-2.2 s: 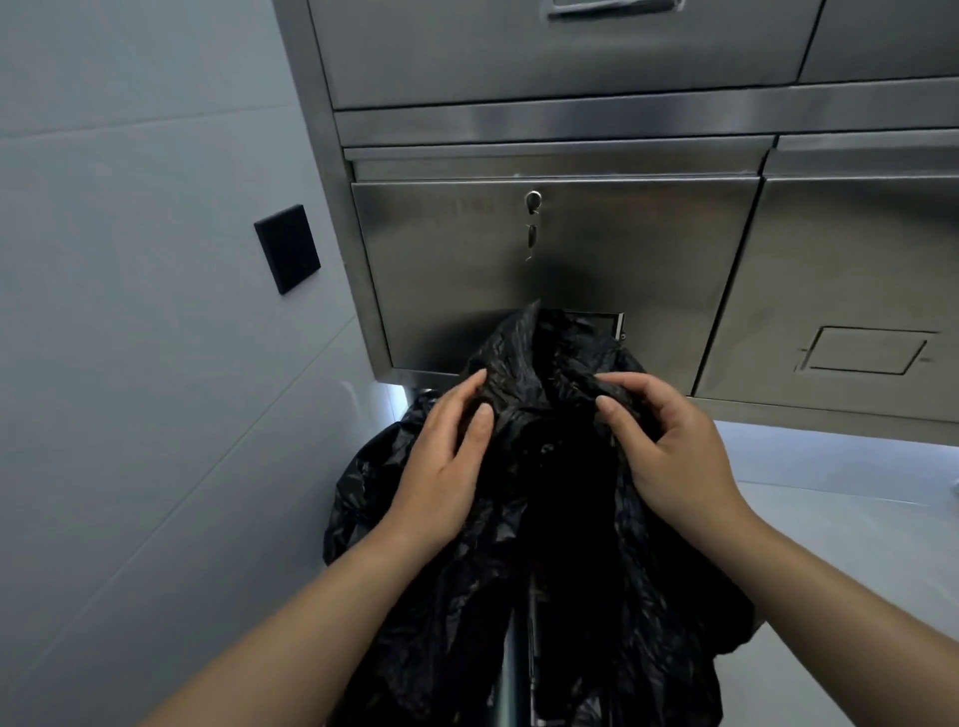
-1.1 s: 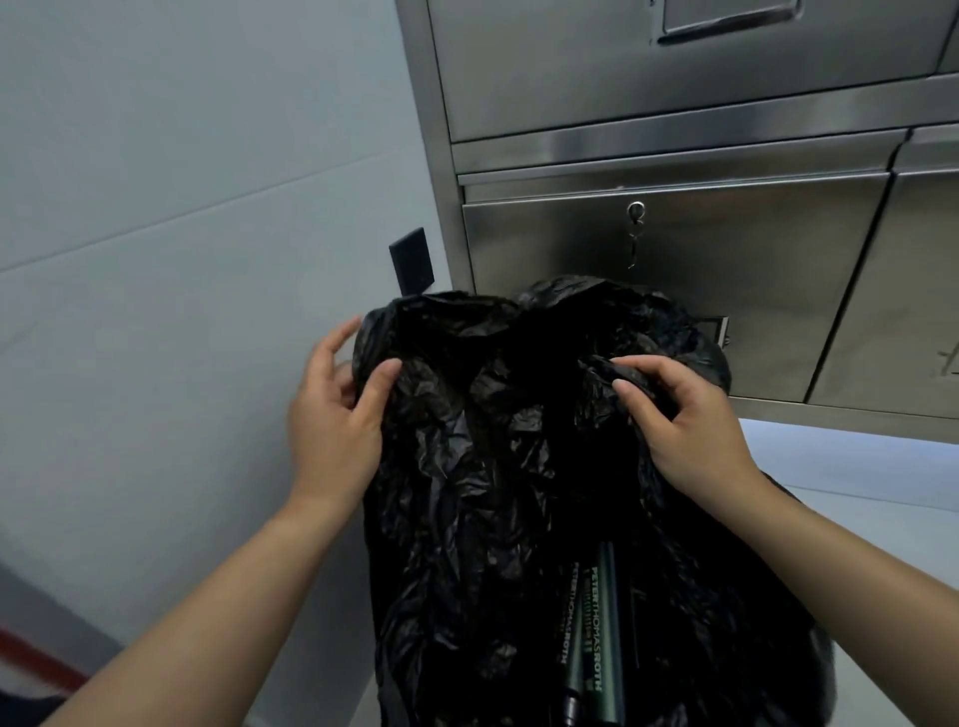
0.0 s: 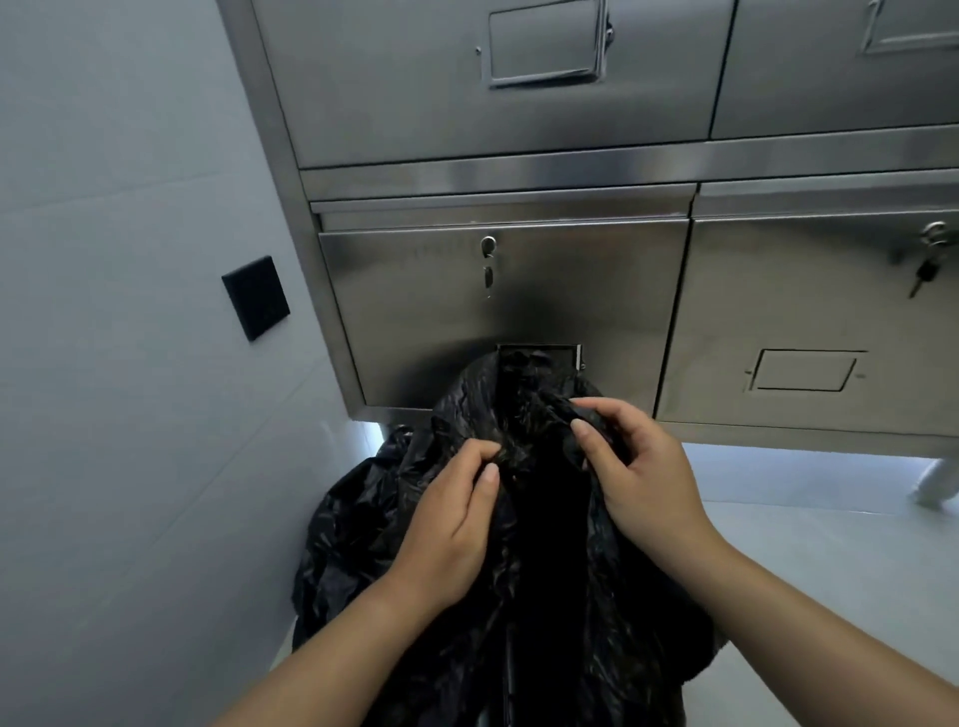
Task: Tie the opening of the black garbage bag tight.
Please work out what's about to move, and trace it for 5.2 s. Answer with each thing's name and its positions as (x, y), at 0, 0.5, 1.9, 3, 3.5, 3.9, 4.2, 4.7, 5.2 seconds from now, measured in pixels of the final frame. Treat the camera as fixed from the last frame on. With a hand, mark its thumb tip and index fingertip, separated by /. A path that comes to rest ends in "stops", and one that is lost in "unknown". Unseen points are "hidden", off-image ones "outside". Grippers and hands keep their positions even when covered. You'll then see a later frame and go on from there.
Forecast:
black garbage bag: (517, 570) (497, 572) (496, 595) (494, 606) (500, 593) (511, 577) (500, 588) stops
left hand: (500, 463)/(516, 469) (477, 462)/(465, 440) (519, 509)/(512, 513) (466, 485)/(450, 492) (499, 421)/(481, 440) (519, 472)/(491, 480) (534, 467)/(508, 474) (509, 459)/(515, 487) (531, 503)/(527, 470)
right hand: (572, 423)/(567, 404) (542, 428)/(537, 410) (518, 511)/(494, 487) (578, 448)/(571, 442) (552, 527)/(546, 527) (583, 447)/(578, 440) (520, 482)/(511, 475) (503, 503)/(509, 495) (534, 463)/(535, 475)

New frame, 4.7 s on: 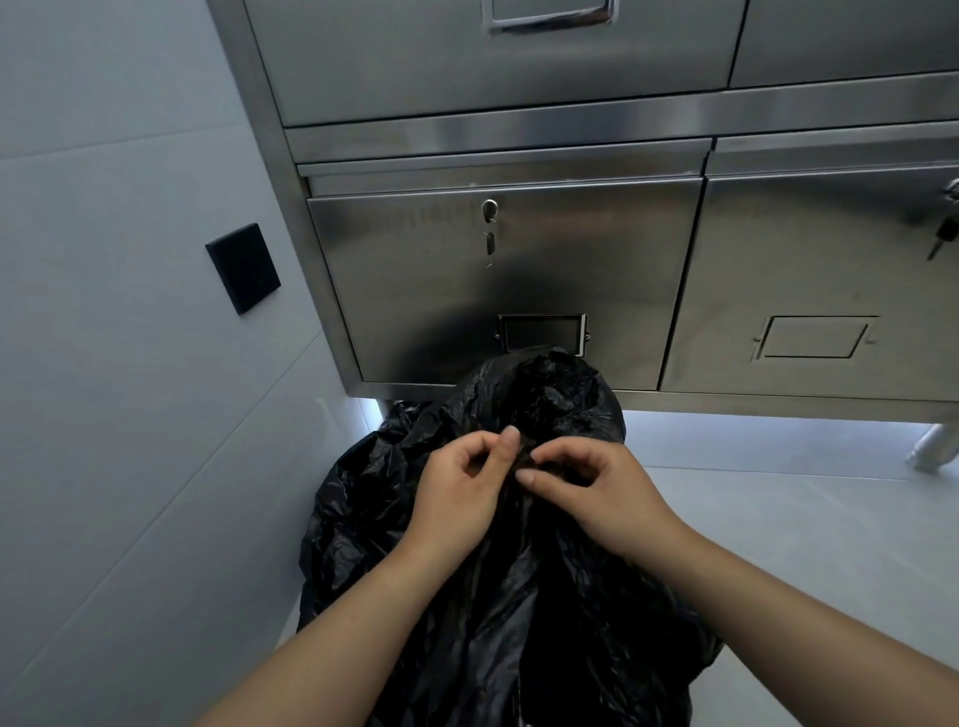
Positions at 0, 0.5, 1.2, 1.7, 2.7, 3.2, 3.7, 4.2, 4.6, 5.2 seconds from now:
black garbage bag: (509, 570) (515, 570) (517, 560) (520, 548) (523, 546) (523, 549) (522, 550) (518, 540) (521, 533) (516, 543)
left hand: (522, 431)/(528, 460) (545, 476)/(539, 442) (554, 470)/(556, 428) (522, 450)/(532, 429) (510, 446)/(530, 419) (562, 456)/(550, 419) (539, 443)/(549, 422) (531, 432)/(545, 418) (514, 430)/(541, 419) (532, 445)/(533, 444)
right hand: (515, 477)/(523, 469) (546, 436)/(548, 448) (556, 421)/(561, 440) (538, 467)/(527, 431) (537, 452)/(532, 443) (551, 435)/(551, 413) (563, 434)/(556, 421) (535, 442)/(529, 421) (554, 412)/(552, 411) (558, 415)/(562, 421)

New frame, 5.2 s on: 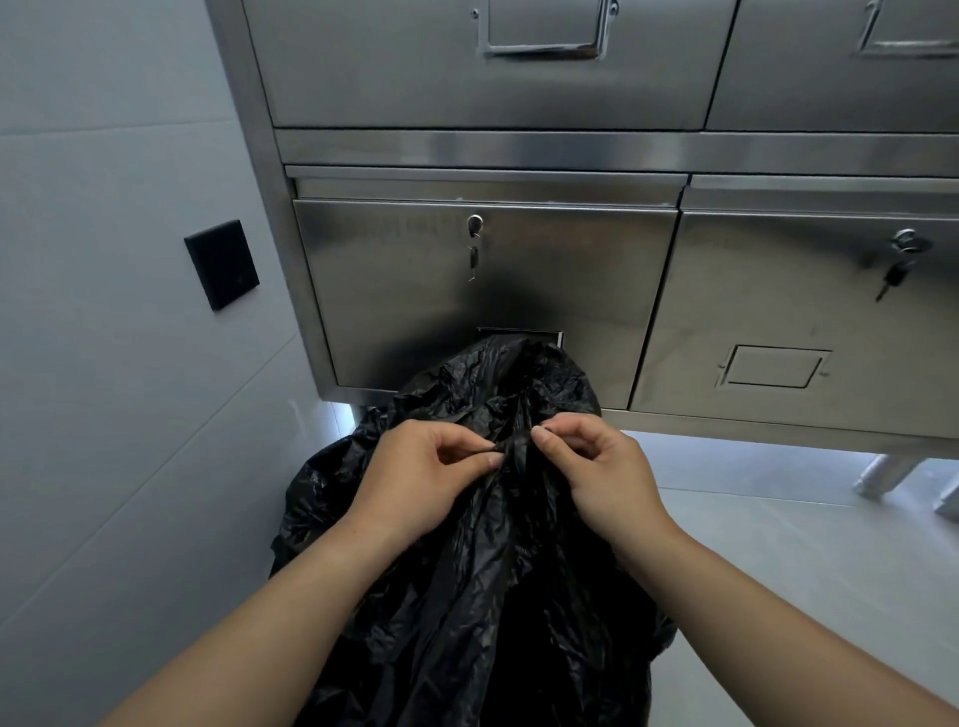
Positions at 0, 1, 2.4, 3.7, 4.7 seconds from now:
black garbage bag: (482, 555) (483, 536) (471, 567) (471, 628) (461, 591)
left hand: (503, 458)/(504, 457) (474, 379)/(465, 391) (434, 439)/(429, 461) (471, 490)/(467, 505) (385, 456)/(383, 470)
right hand: (529, 429)/(534, 436) (569, 373)/(563, 389) (598, 435)/(600, 453) (532, 561)/(518, 559) (639, 449)/(621, 459)

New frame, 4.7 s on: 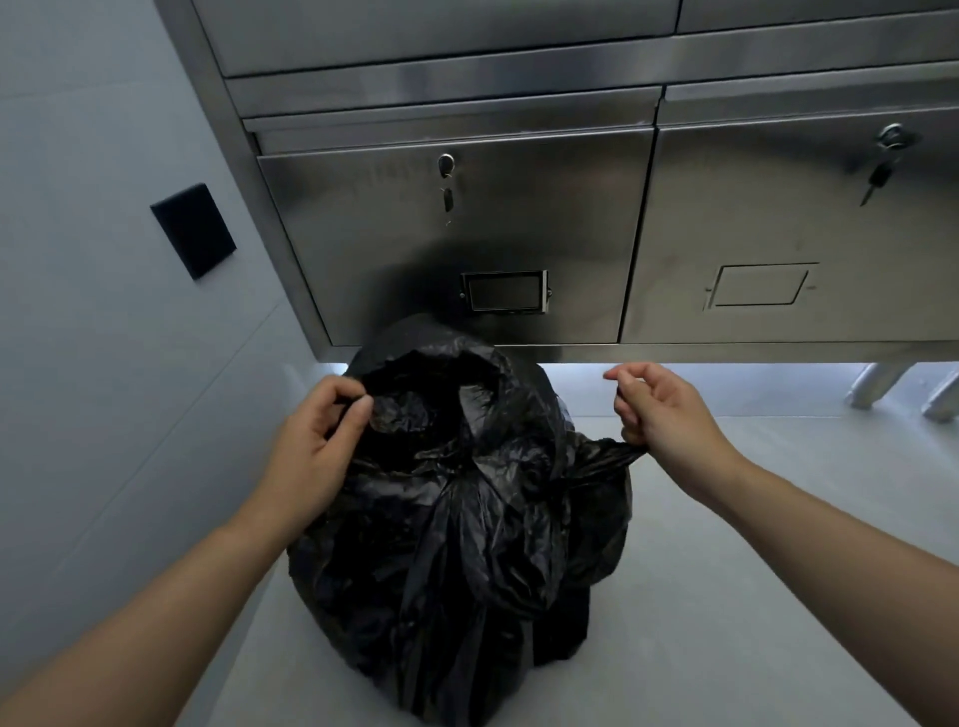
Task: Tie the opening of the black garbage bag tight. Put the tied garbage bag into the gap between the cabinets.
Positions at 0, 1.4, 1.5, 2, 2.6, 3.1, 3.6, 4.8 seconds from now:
black garbage bag: (462, 517) (404, 555) (403, 556) (403, 556) (368, 533) (374, 551) (407, 564) hidden
left hand: (374, 399)/(373, 412) (367, 625)/(379, 584) (388, 677)/(384, 599) (368, 655)/(355, 586) (359, 561)/(356, 546) (324, 567)/(335, 535) (387, 578)/(381, 547) unknown
right hand: (620, 373)/(603, 384) (419, 592)/(410, 533) (422, 622)/(413, 547) (442, 597)/(430, 531) (344, 650)/(351, 481) (351, 579)/(339, 521) (391, 645)/(362, 526) unknown

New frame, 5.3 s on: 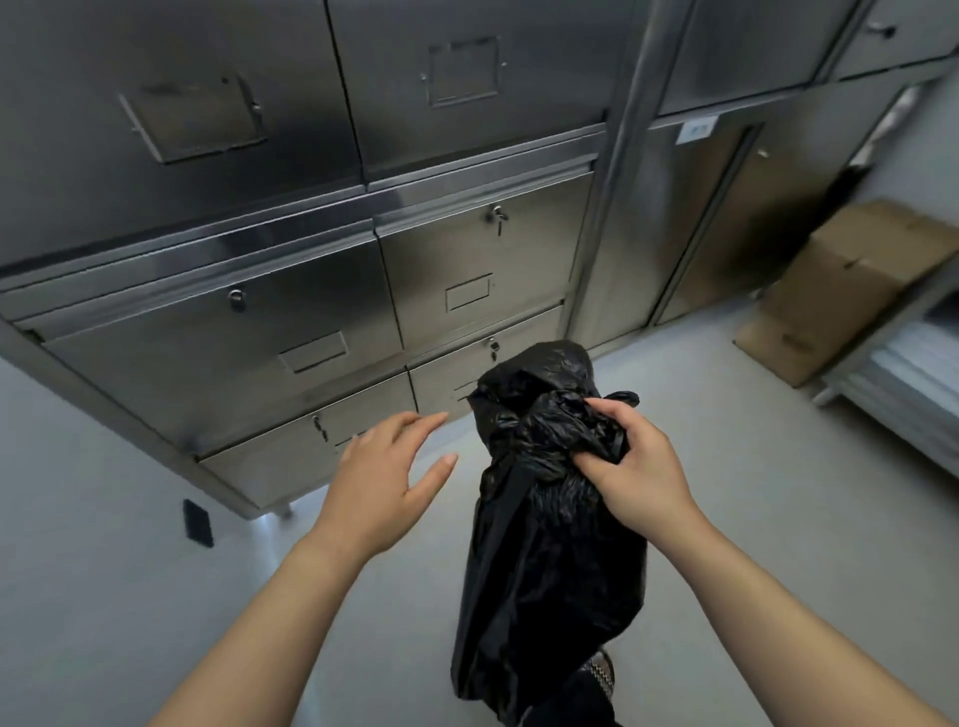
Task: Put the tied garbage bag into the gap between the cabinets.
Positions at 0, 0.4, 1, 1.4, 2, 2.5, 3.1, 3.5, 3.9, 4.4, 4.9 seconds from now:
black garbage bag: (551, 525) (723, 424) (854, 326) (863, 294) (920, 210) outside outside outside outside outside outside
left hand: (448, 451)/(447, 413) (635, 354)/(616, 321) (798, 274)/(785, 248) (859, 216)/(854, 200) (954, 173)/outside outside outside outside outside outside outside
right hand: (570, 452)/(578, 407) (752, 366)/(787, 320) (866, 280)/(905, 246) (886, 250)/(919, 233) (928, 192)/outside outside outside outside outside outside outside

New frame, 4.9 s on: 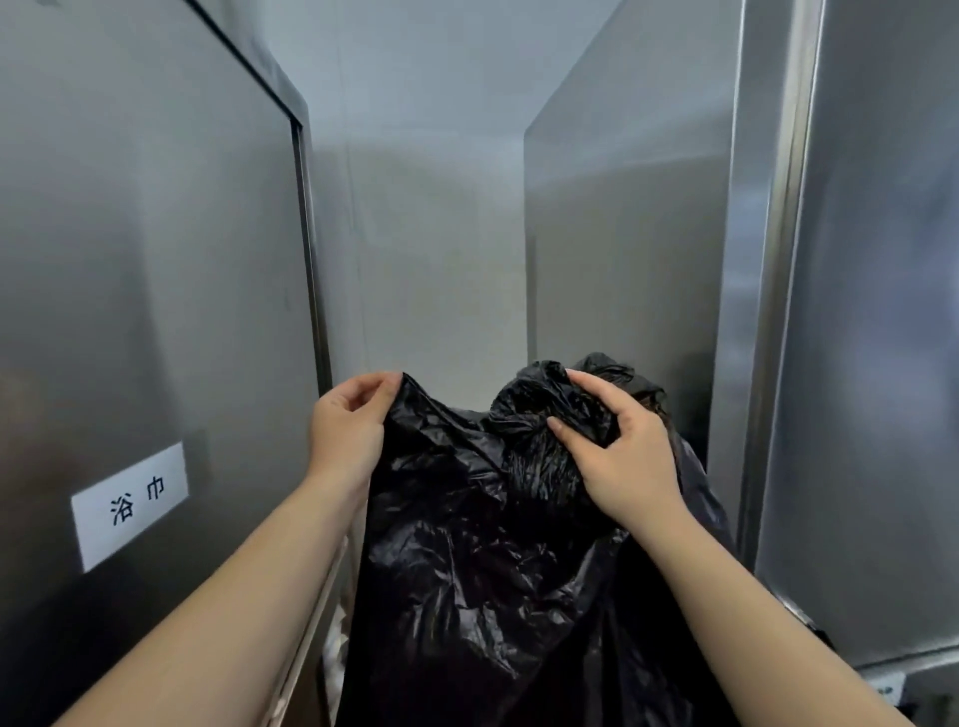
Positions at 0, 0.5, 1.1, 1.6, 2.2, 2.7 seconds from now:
black garbage bag: (532, 562) (488, 438) (473, 372) (474, 488) (472, 531) (468, 606)
left hand: (397, 371)/(403, 379) (415, 301)/(418, 307) (425, 259)/(426, 264) (427, 423)/(429, 426) (458, 470)/(433, 481) (451, 576)/(429, 568)
right hand: (546, 420)/(560, 370) (488, 346)/(496, 310) (469, 293)/(476, 265) (476, 423)/(480, 402) (469, 485)/(472, 460) (463, 563)/(472, 536)

